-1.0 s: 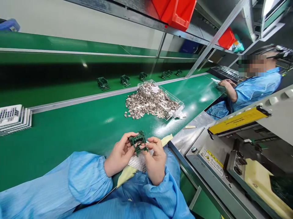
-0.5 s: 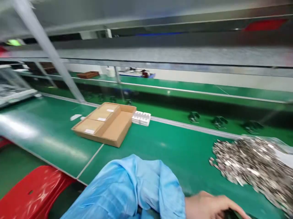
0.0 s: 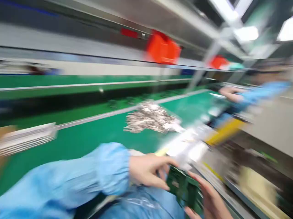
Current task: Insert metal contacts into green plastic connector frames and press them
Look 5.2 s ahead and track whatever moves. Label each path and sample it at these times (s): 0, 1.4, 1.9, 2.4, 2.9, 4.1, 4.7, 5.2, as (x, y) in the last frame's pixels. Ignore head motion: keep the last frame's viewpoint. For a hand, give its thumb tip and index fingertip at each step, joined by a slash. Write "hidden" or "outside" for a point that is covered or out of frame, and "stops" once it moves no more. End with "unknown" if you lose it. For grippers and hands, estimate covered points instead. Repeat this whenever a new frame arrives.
green plastic connector frame: (185, 190) outside hidden hidden hidden hidden hidden hidden
green plastic connector frame: hidden (228, 212) (222, 197) (131, 103) (123, 106) stops
green plastic connector frame: hidden hidden hidden hidden hidden (119, 117) (128, 143) (145, 156)
small metal contact: hidden hidden hidden hidden hidden hidden (159, 159) (147, 158)
left hand: (185, 208)/(199, 185) (227, 218)/(236, 204) (217, 205)/(228, 192) (136, 107)/(132, 101) (105, 95)/(98, 91) (120, 128)/(125, 118) (129, 151)/(129, 138) (143, 165)/(143, 150)

